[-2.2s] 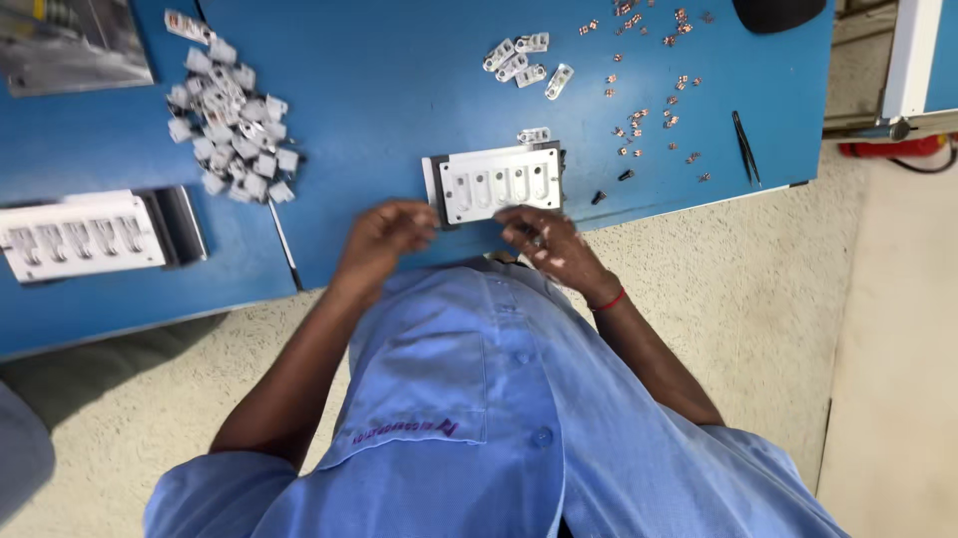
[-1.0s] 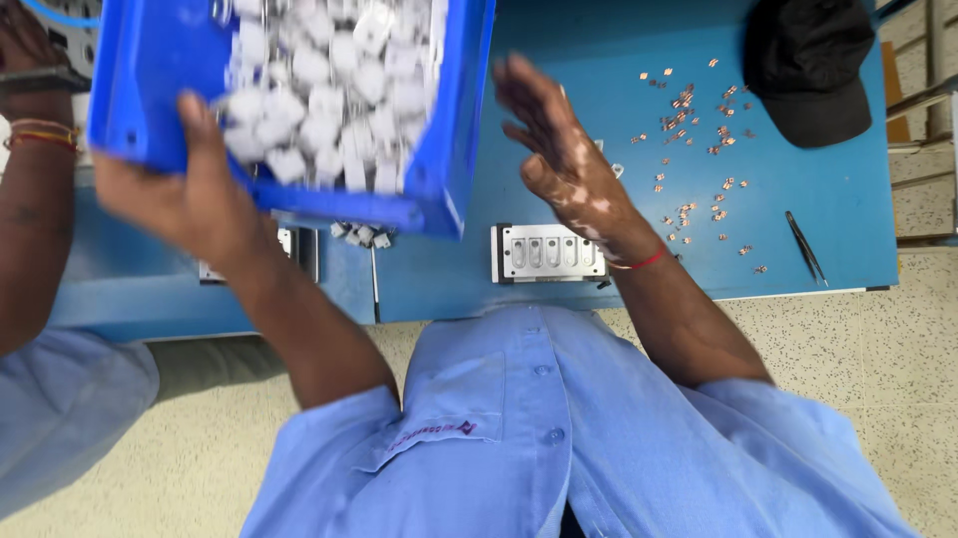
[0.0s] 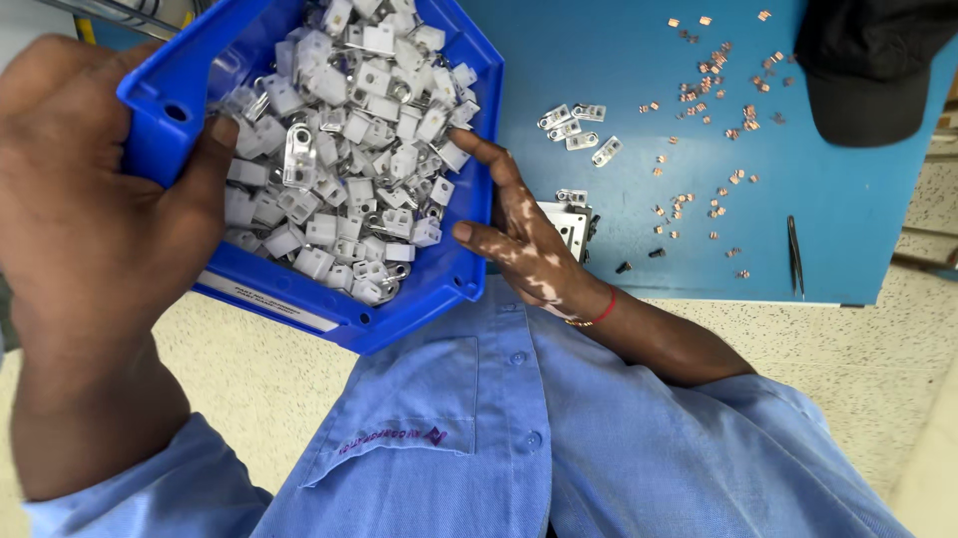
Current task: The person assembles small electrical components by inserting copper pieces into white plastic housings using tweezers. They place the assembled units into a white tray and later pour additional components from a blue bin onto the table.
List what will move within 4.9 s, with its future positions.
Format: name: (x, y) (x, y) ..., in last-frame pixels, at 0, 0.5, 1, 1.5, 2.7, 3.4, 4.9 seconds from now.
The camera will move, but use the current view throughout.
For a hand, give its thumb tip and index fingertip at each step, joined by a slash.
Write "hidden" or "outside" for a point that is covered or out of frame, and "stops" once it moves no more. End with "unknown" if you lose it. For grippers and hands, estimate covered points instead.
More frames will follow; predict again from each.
blue plastic bin: (322, 164) (319, 140) (380, 80) (361, 77) (358, 93) (416, 56) (416, 98)
heap of white plastic housings: (347, 152) (360, 137) (399, 102) (400, 81) (429, 100) (519, 72) (511, 44)
left hand: (198, 147)/(178, 98) (206, 113)/(158, 70) (294, 60)/outside (239, 97)/(188, 18) (63, 171)/(115, 118) (171, 173)/(212, 127) (141, 130)/(180, 72)
right hand: (454, 238)/(455, 136) outside (589, 5)/outside (577, 113)/(545, 48) (547, 116)/(560, 88) (628, 104)/(615, 79) (648, 79)/(619, 83)

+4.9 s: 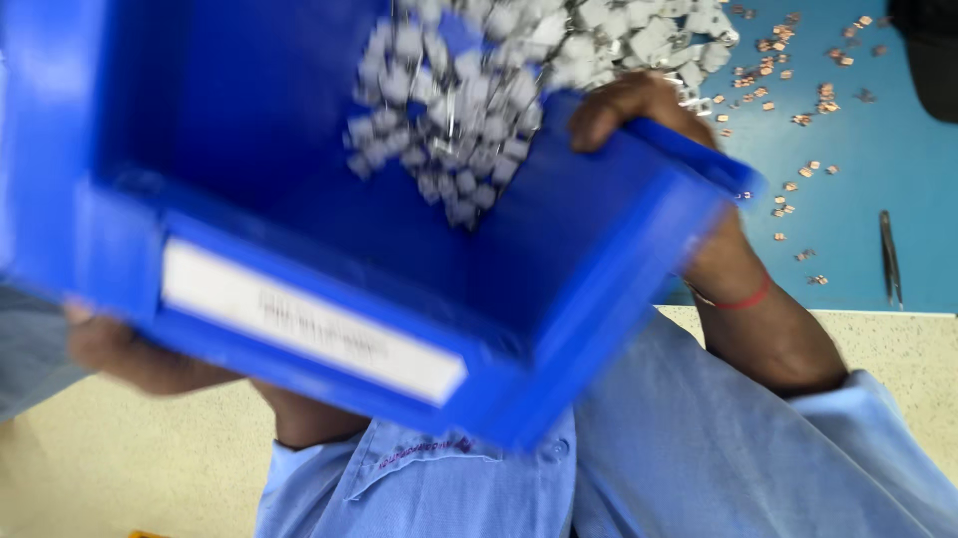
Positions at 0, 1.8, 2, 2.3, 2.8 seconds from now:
blue plastic bin: (344, 209) (401, 110) (432, 86) (427, 68) hidden
heap of white plastic housings: (486, 82) (634, 138) stops
left hand: (79, 288)/(127, 200) (319, 186)/(262, 155) (336, 114)/(300, 76) (350, 139)/(309, 102) outside

